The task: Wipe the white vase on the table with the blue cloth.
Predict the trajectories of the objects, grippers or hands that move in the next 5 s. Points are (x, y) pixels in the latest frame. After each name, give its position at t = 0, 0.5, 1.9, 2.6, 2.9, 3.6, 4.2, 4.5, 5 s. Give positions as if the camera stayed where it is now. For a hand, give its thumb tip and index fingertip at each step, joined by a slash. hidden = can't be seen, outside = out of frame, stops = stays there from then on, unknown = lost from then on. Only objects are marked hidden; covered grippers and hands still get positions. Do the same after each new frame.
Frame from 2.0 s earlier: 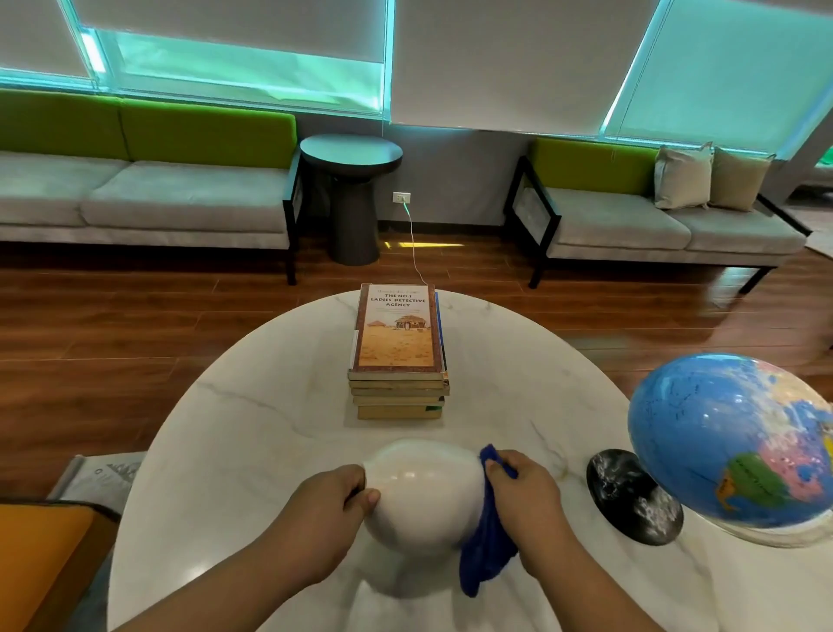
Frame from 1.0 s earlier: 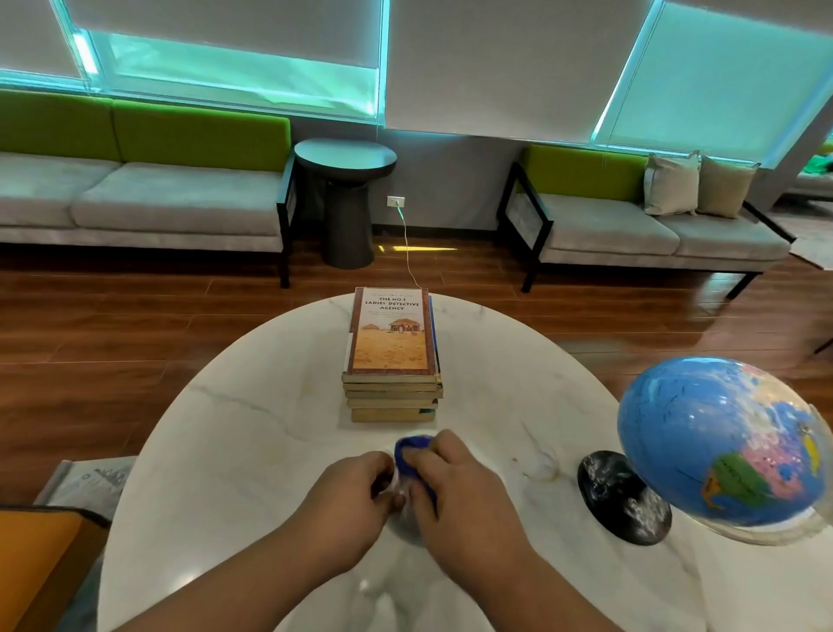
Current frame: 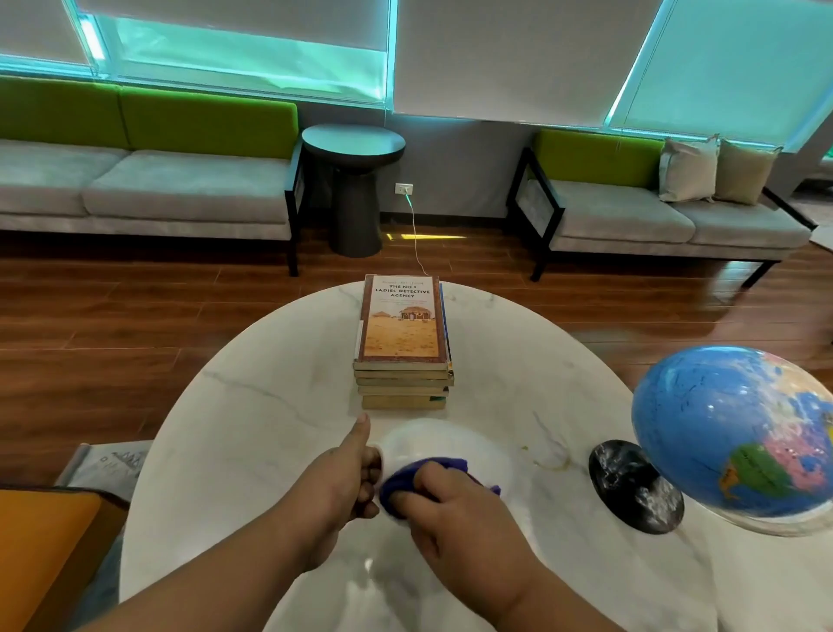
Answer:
white ceramic vase: (437, 450) (427, 477) (430, 495) (498, 481) (512, 483) (431, 466) (417, 480) (410, 483) (417, 487)
blue cloth: (414, 478) (467, 519) (484, 534) (414, 472) (415, 461) (444, 507) (487, 528) (474, 517) (484, 523)
left hand: (364, 409)/(374, 469) (381, 462)/(358, 487) (384, 480)/(366, 507) (401, 485)/(403, 501) (401, 489)/(400, 509) (380, 472)/(390, 469) (356, 479)/(341, 505) (348, 478)/(343, 495) (348, 487)/(348, 501)
right hand: (406, 535)/(380, 504) (467, 502)/(456, 475) (496, 464)/(484, 462) (407, 474)/(397, 448) (417, 462)/(413, 459) (443, 534)/(427, 511) (498, 474)/(494, 454) (481, 462)/(471, 439) (494, 465)/(479, 447)

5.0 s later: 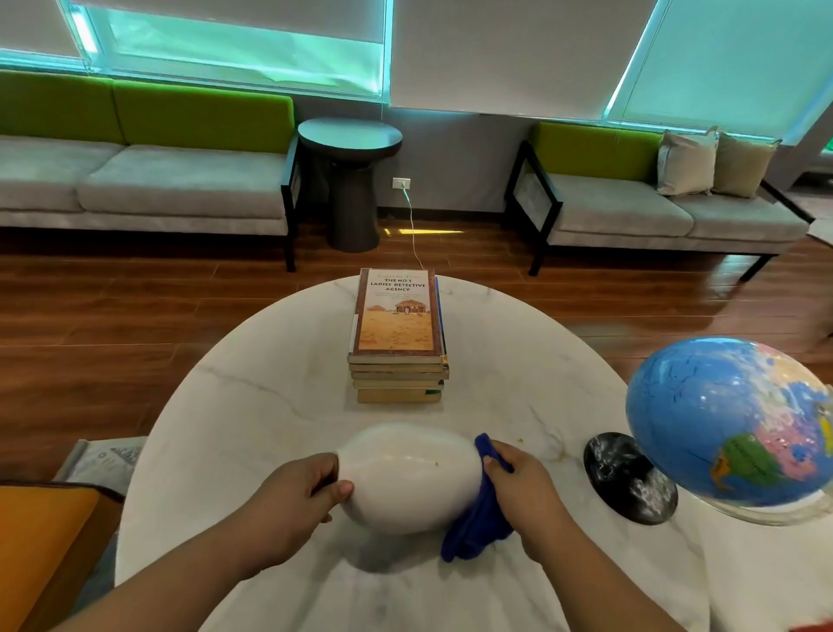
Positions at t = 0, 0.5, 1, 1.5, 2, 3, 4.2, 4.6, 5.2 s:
white ceramic vase: (411, 478) (402, 479) (399, 479) (397, 479) (407, 471) (388, 506) (411, 481) (394, 488) (415, 471)
blue cloth: (479, 513) (445, 523) (422, 531) (429, 520) (435, 511) (395, 462) (472, 510) (418, 488) (452, 539)
left hand: (343, 479)/(342, 493) (347, 478)/(350, 488) (364, 479)/(353, 498) (375, 475)/(355, 498) (392, 477)/(377, 486) (391, 476)/(387, 483) (368, 504)/(341, 504) (393, 494)/(361, 499) (380, 482)/(356, 490)
right hand: (488, 457)/(474, 439) (452, 474)/(453, 468) (422, 485)/(422, 468) (421, 469)/(408, 446) (431, 428)/(421, 402) (388, 468)/(369, 449) (468, 445)/(458, 432) (402, 455)/(392, 425) (446, 494)/(441, 472)

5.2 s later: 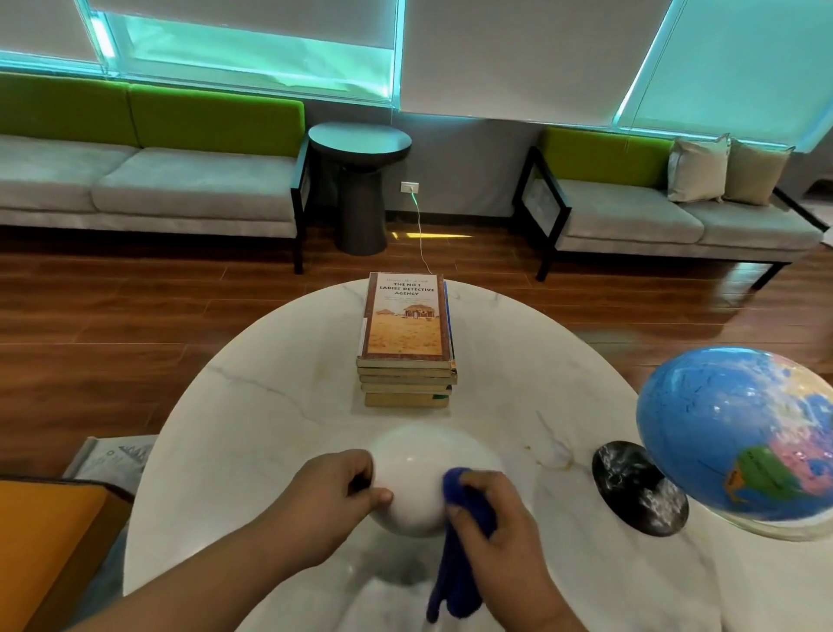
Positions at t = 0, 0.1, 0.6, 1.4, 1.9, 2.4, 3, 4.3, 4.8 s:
white ceramic vase: (423, 478) (426, 485) (418, 487) (431, 453) (408, 493) (403, 505) (407, 512) (405, 495) (400, 493)
blue cloth: (459, 547) (476, 526) (471, 518) (417, 490) (495, 540) (474, 541) (462, 562) (429, 537) (422, 460)
left hand: (388, 488)/(364, 496) (388, 494)/(363, 503) (384, 495)/(364, 500) (365, 431)/(382, 476) (338, 492)/(334, 518) (345, 512)/(349, 514) (352, 503)/(338, 529) (407, 473)/(378, 492) (385, 466)/(387, 484)
right hand: (453, 502)/(450, 479) (478, 468)/(483, 447) (468, 440)/(459, 424) (393, 538)/(373, 504) (506, 494)/(506, 474) (482, 481)/(473, 462) (463, 505)/(462, 483) (412, 441)/(402, 424) (409, 468)/(399, 454)

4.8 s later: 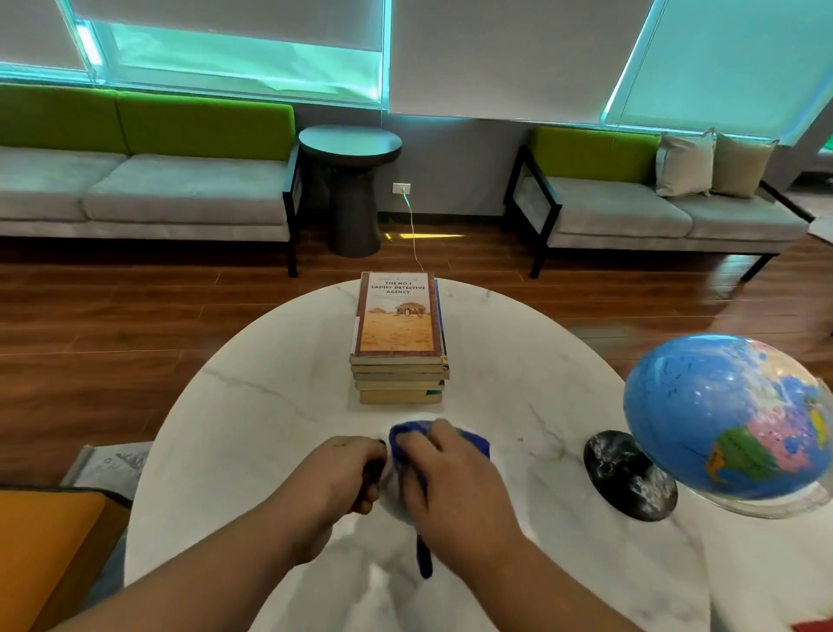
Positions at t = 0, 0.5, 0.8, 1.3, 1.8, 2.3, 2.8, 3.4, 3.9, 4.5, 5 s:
white ceramic vase: (393, 482) (411, 468) (393, 494) (430, 488) (419, 522) (429, 492) (400, 472) (426, 450) (413, 455) (400, 472) (405, 477)
blue cloth: (414, 450) (436, 517) (414, 453) (482, 528) (465, 534) (497, 533) (420, 522) (418, 489) (443, 509) (464, 511) (458, 527)
left hand: (378, 458)/(380, 475) (373, 451)/(375, 474) (377, 456)/(379, 483) (395, 488)/(384, 494) (408, 504)/(398, 504) (372, 505)/(360, 510) (372, 471)/(353, 497) (364, 457)/(373, 459) (371, 469)/(370, 484) (339, 479)/(326, 492) (365, 475)/(359, 479)
right hand: (401, 458)/(391, 445) (447, 440)/(440, 417) (400, 449)/(384, 423) (474, 441)/(459, 423) (402, 437)/(385, 429) (502, 469)/(489, 470) (415, 469)/(409, 442) (397, 521)/(377, 503) (429, 473)/(430, 433) (468, 450)/(460, 429) (458, 456)/(446, 442)

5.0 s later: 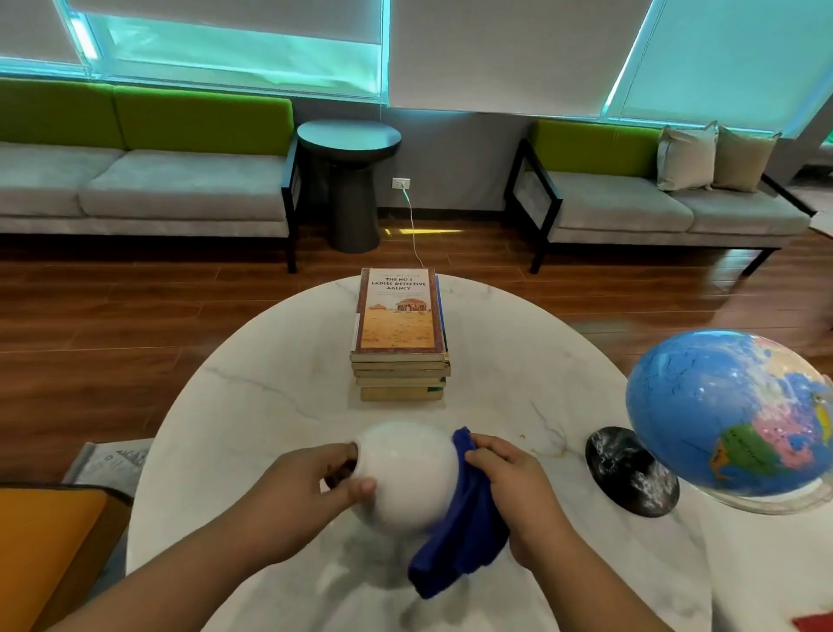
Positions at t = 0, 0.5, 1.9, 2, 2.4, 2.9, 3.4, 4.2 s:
white ceramic vase: (407, 476) (414, 470) (406, 495) (412, 501) (408, 476) (420, 446) (457, 461) (445, 452)
blue cloth: (461, 525) (446, 516) (461, 526) (478, 533) (441, 524) (468, 554) (500, 535) (490, 565)
left hand: (367, 474)/(361, 477) (400, 474)/(390, 476) (358, 514)/(350, 518) (344, 526)/(345, 526) (349, 489)/(355, 497) (372, 424)/(377, 439) (473, 423)/(465, 420) (444, 489)/(447, 417)
right hand: (461, 454)/(449, 440) (450, 411)/(429, 400) (476, 447)/(467, 437) (497, 466)/(487, 455) (445, 483)/(445, 444) (485, 517)/(460, 508) (501, 458)/(499, 478) (442, 511)/(459, 434)

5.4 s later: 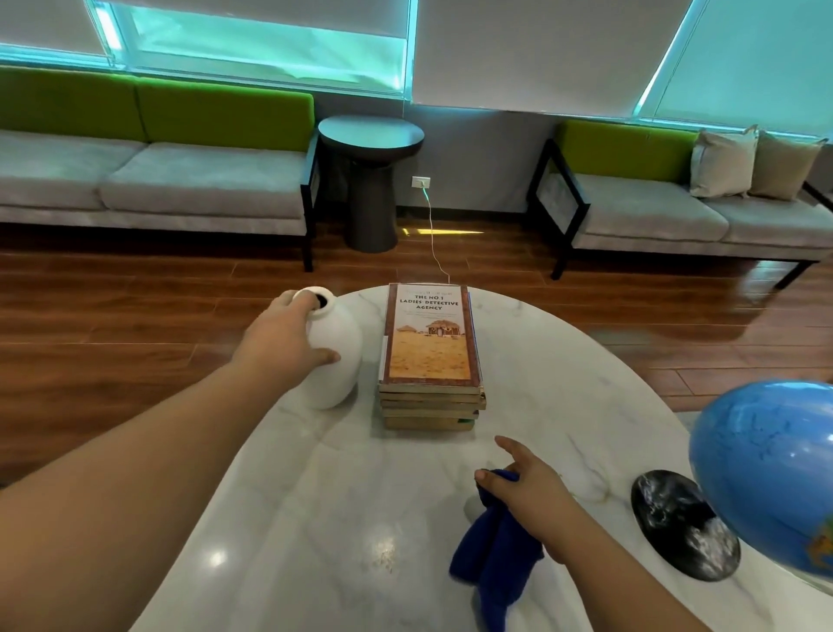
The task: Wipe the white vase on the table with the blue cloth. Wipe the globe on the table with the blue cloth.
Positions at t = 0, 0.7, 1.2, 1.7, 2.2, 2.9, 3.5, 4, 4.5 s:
white ceramic vase: (331, 352) (329, 335) (321, 332) stops
blue cloth: (497, 550) (508, 547) (598, 614) outside outside outside outside (725, 511) (743, 540)
globe on a black base: (781, 477) (781, 477) (781, 477) (781, 477) (813, 480) (724, 463) (573, 463) (537, 485) (537, 487)
left hand: (341, 353)/(317, 301) (341, 338)/(307, 283) (478, 474)/(482, 445) outside outside outside/(799, 428) (634, 451)/(643, 459) (562, 476)/(592, 477) (563, 475)/(594, 476)
right hand: (475, 465)/(493, 432) (496, 467)/(513, 447) (593, 572)/(587, 534) outside outside outside (830, 481)/outside (691, 446)/(705, 420) (713, 460)/(725, 438)

